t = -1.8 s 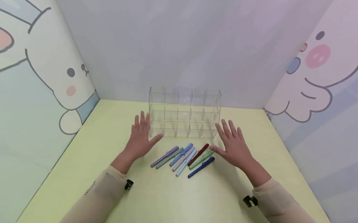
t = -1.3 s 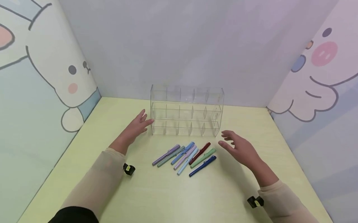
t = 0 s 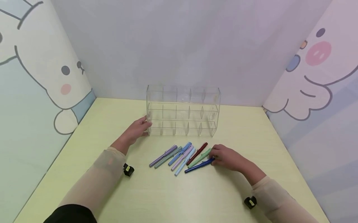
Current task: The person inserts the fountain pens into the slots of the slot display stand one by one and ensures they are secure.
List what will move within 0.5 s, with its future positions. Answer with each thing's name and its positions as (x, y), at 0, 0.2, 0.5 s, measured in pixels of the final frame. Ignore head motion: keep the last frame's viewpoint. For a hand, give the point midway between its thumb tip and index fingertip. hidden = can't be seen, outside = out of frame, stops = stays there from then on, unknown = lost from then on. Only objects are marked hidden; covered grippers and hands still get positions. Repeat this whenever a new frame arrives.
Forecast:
dark blue fountain pen: (200, 165) (201, 164) (202, 157)
right hand: (211, 164) (213, 161) (214, 152)

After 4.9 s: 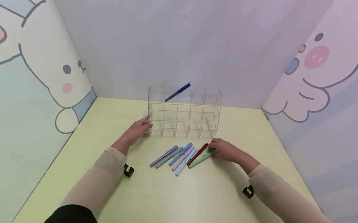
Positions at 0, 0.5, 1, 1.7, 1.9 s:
mint green fountain pen: (202, 159) (204, 157) (206, 153) (216, 119) (215, 107)
right hand: (211, 157) (213, 153) (213, 143) (220, 105) (222, 93)

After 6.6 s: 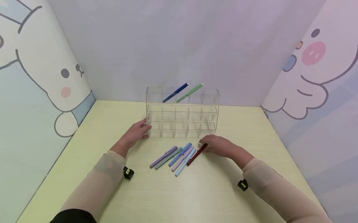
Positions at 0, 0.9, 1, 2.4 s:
dark red fountain pen: hidden (198, 156) (199, 155) (215, 96)

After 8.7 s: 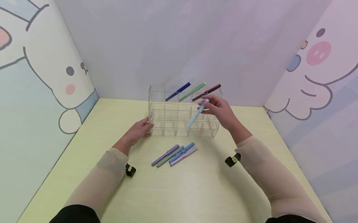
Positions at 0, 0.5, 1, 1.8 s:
pale blue fountain pen: (199, 113) (195, 98) (189, 100) (181, 107)
right hand: (203, 100) (203, 88) (197, 92) (189, 99)

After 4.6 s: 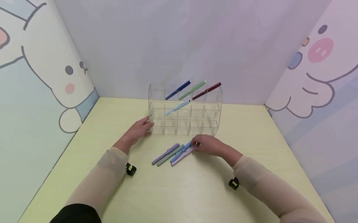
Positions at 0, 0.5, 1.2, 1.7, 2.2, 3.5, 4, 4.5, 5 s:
pale lilac fountain pen: (184, 155) (184, 156) (185, 149) (196, 126) (203, 103) (193, 107) stops
right hand: (192, 150) (192, 153) (192, 141) (201, 114) (210, 92) (201, 101) (200, 102) (201, 99) (205, 100)

